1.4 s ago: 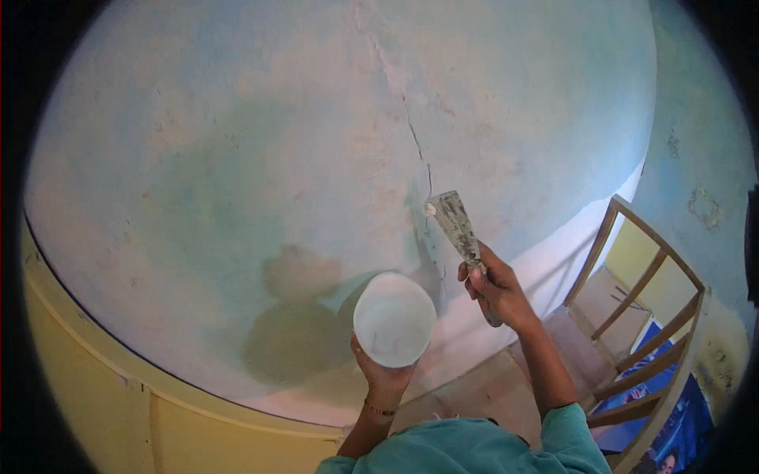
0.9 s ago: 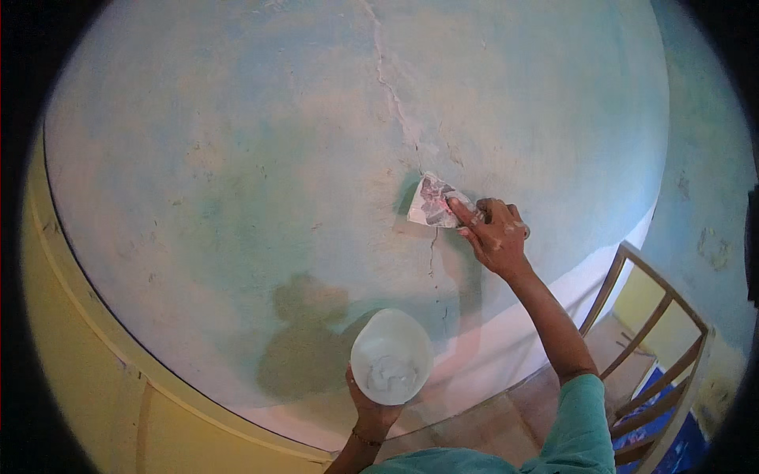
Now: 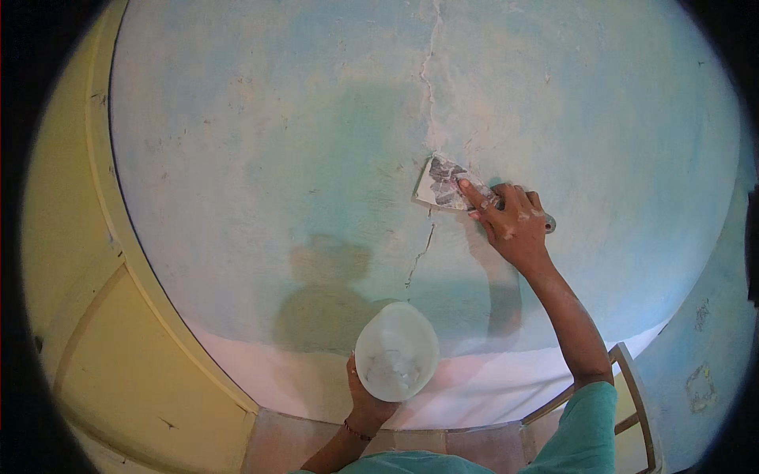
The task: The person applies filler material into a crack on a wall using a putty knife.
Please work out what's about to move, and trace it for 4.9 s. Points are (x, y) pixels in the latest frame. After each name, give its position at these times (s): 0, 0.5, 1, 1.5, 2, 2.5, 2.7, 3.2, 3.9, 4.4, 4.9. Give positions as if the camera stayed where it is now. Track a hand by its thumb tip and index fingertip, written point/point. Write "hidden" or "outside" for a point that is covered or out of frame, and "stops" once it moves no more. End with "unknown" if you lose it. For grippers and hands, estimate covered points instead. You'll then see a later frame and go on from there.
metal putty knife: (467, 196) (464, 190) (460, 216) (459, 188) (438, 227) (447, 209) (438, 213) (443, 232) (447, 235) (457, 216) (431, 264)
white plastic filler tub: (397, 352) (397, 344) (389, 346) (378, 345) (345, 340) (333, 338) (320, 333) (306, 330) (317, 330) stops
left hand: (354, 352)/(383, 336) (354, 342)/(384, 329) (349, 341)/(379, 329) (334, 335)/(371, 330) (307, 327)/(343, 329) (294, 326)/(329, 325) (284, 323)/(320, 322) (267, 323)/(306, 320) (280, 320)/(319, 321) unknown
right hand: (474, 214)/(462, 184) (470, 213)/(459, 178) (461, 245)/(456, 207) (447, 209)/(466, 173) (425, 243)/(449, 215) (427, 222)/(456, 200) (416, 230)/(447, 205) (419, 249)/(449, 221) (435, 255)/(452, 225) (440, 236)/(463, 207) (418, 276)/(442, 248)

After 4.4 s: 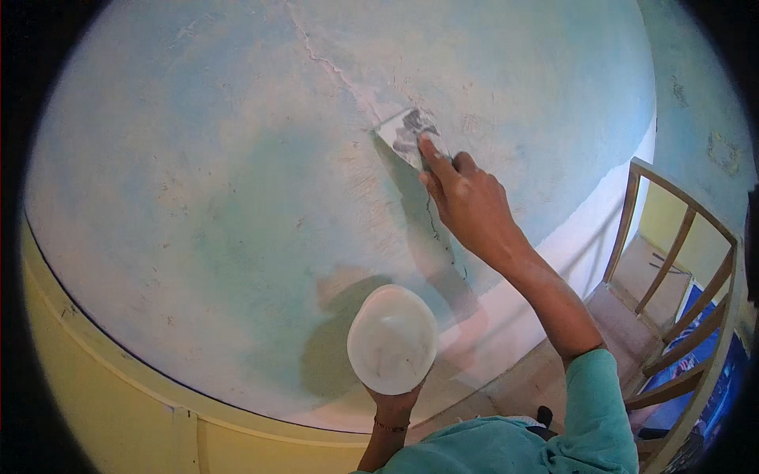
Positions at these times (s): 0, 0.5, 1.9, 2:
metal putty knife: (426, 152) (436, 208) (420, 188) (421, 194)
right hand: (426, 179)/(424, 141) (434, 226)/(435, 188) (412, 204)/(424, 171) (414, 211)/(425, 177)

